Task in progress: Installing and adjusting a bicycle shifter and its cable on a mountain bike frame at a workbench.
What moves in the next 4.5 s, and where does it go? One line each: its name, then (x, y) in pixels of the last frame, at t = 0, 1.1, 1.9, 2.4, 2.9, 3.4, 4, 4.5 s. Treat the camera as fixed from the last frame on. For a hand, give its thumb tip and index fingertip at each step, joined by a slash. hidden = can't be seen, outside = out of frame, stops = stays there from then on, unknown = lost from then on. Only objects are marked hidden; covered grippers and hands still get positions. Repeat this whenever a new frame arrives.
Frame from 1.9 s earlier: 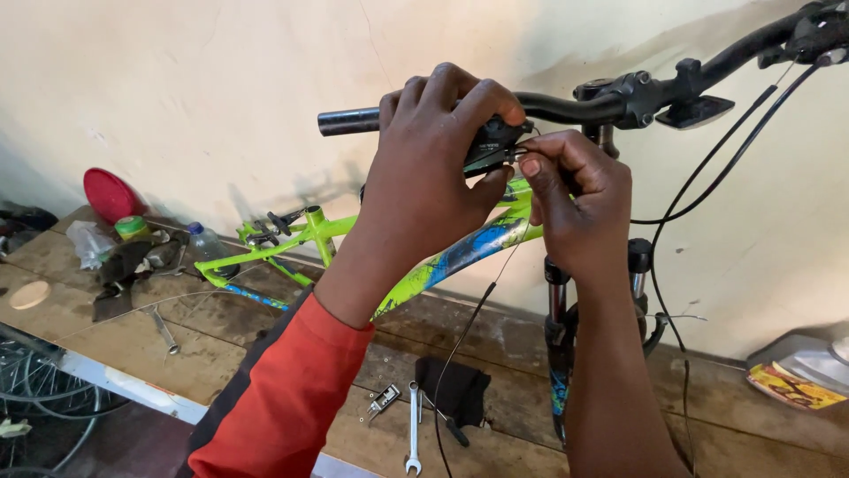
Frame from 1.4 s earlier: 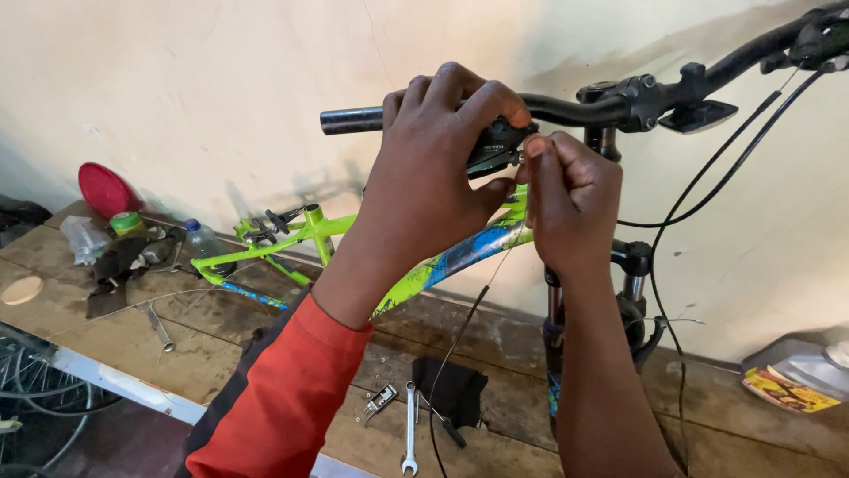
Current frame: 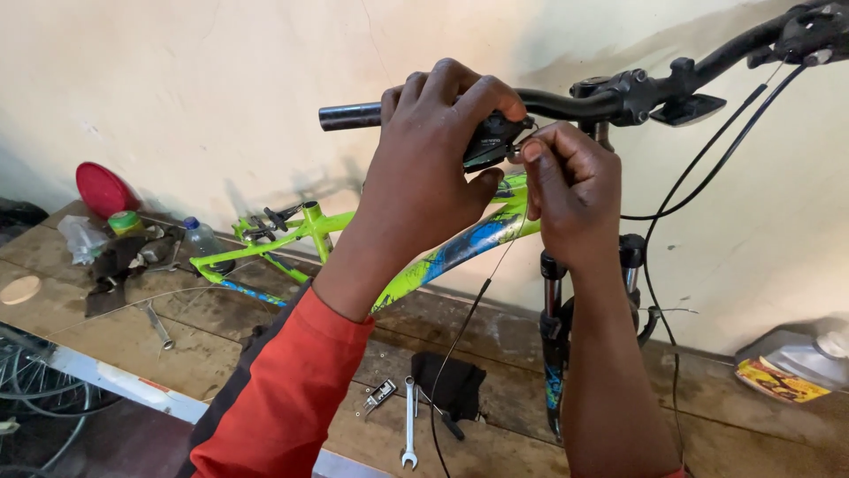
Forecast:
thin shifter cable with black housing: (487, 283) (486, 284) (482, 293) (497, 290) (502, 295) (513, 279) (503, 290) (503, 290)
left hand: (488, 173)/(511, 119) (489, 167)/(508, 122) (497, 175)/(510, 122) (501, 202)/(517, 122) (497, 202)/(517, 123) (502, 196)/(520, 121) (513, 172)/(523, 126) (507, 178)/(521, 127)
right hand: (531, 139)/(520, 170) (519, 148)/(520, 181) (530, 132)/(523, 185) (555, 129)/(523, 178) (551, 136)/(521, 175) (539, 142)/(525, 159) (533, 146)/(522, 174) (530, 154)/(521, 168)

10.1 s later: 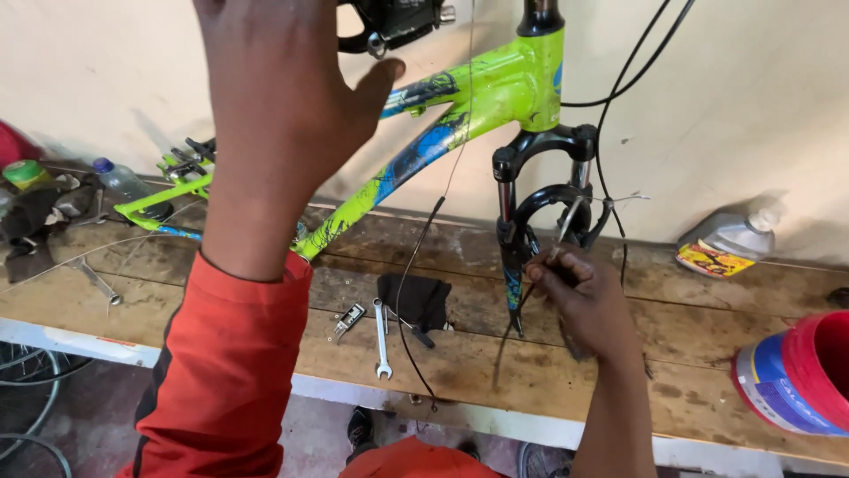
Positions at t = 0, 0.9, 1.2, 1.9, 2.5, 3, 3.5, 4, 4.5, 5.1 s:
black brake cable housing with metal noodle: (531, 289) (446, 205) (405, 214) (366, 180) (377, 193) (384, 213) (388, 225) (459, 229) (449, 185) (474, 227)
left hand: (390, 60)/outside (372, 252)/(369, 257) (357, 237)/(356, 244) (331, 188)/(336, 208) (313, 185)/(314, 241) (246, 175)/(258, 251) (162, 199)/(216, 230) (389, 241)/(442, 245) (365, 165)/(405, 177) (405, 211)/(422, 222)
right hand: (533, 270)/(533, 272) (620, 162)/(609, 162) (470, 238)/(490, 273) (461, 201)/(459, 198) (479, 203)/(475, 201) (487, 228)/(480, 222) (452, 252)/(443, 226) (488, 241)/(501, 211) (600, 254)/(593, 252) (596, 253)/(591, 246)

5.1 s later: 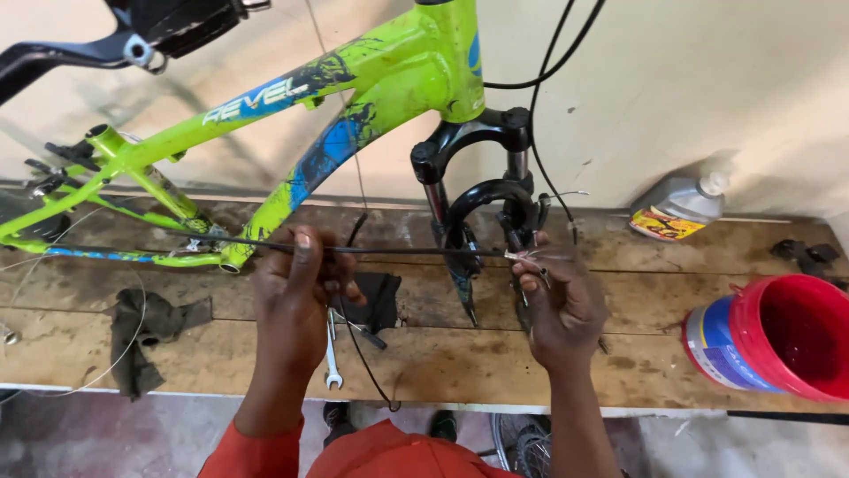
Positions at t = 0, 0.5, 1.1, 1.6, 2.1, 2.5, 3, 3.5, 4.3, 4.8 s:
black brake cable housing with metal noodle: (385, 251) (384, 243) (407, 285) (390, 293) (371, 322) stops
small clear plastic bottle: outside outside outside outside outside outside outside outside outside (104, 285)
left hand: (301, 237)/(330, 243) (324, 249)/(348, 276) (344, 277)/(362, 300) (321, 294)/(325, 313) (202, 275)/(220, 275) (99, 278)/(121, 276) (2, 247)/(23, 249) outside outside (48, 300)/(3, 253)
right hand: (528, 270)/(523, 261) (499, 262)/(497, 250) (465, 263)/(483, 230) (345, 346)/(344, 332) (204, 295)/(237, 258) (90, 303)/(113, 260) outside outside outside outside

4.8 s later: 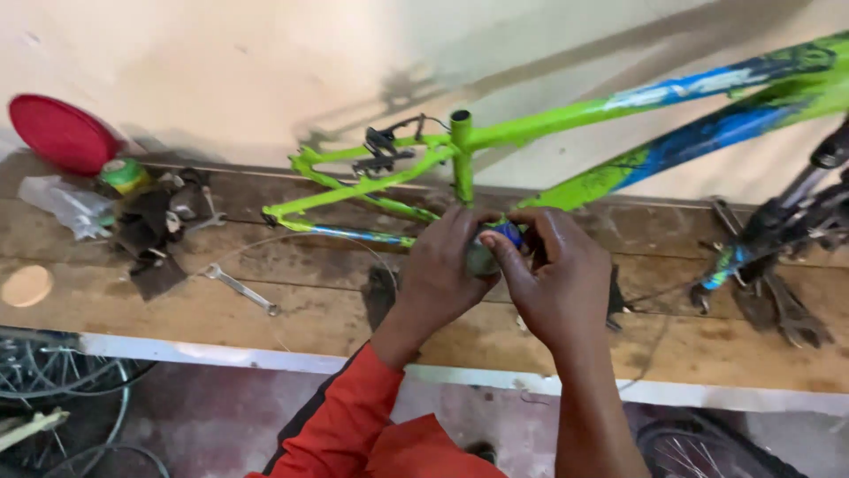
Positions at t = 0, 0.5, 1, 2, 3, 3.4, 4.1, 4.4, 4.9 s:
small clear plastic bottle: (483, 255) (600, 318) (701, 304) (760, 332) (721, 335) (716, 344) stops
blue bottle cap: (505, 236) (681, 317) (788, 286) (823, 318) (820, 321) (818, 329) stops
left hand: (496, 262)/(496, 216) (648, 359)/(652, 301) (761, 338)/(764, 293) (813, 345)/(819, 313) (817, 350)/(799, 313) (809, 355)/(793, 323) (822, 352)/(799, 330) (817, 352)/(796, 328) (810, 353)/(792, 329)
right hand: (485, 237)/(510, 216) (691, 319)/(675, 310) (798, 289)/(800, 280) (835, 332)/(820, 306) (832, 334)/(825, 309) (829, 343)/(822, 317) stops

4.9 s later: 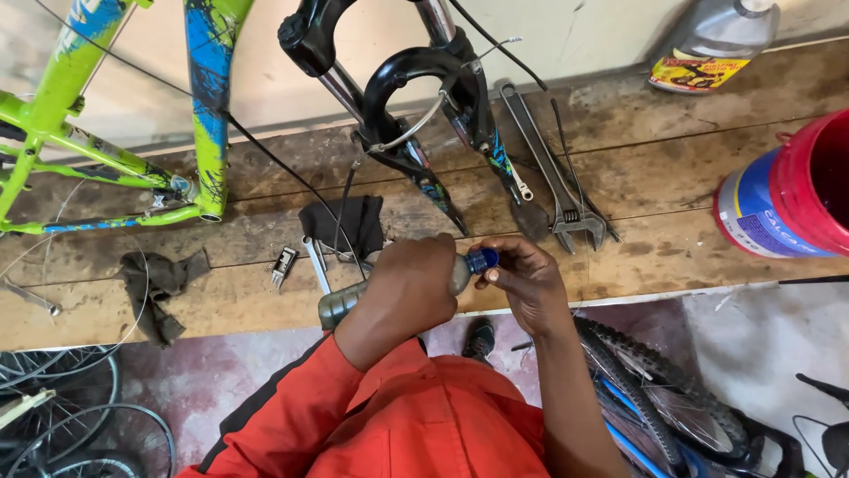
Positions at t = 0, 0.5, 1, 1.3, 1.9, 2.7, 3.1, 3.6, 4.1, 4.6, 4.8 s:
small clear plastic bottle: (395, 292) (397, 292) (396, 293) (393, 295) (392, 298) (392, 302) (391, 303) (390, 305) (390, 305) (410, 298) (413, 298)
left hand: (442, 294)/(441, 266) (439, 292)/(440, 267) (438, 294)/(441, 268) (435, 297)/(437, 271) (437, 295)/(437, 272) (439, 300)/(437, 272) (441, 303)/(438, 275) (440, 306)/(437, 278) (436, 306)/(435, 279) (451, 308)/(455, 257) (451, 312)/(459, 257)

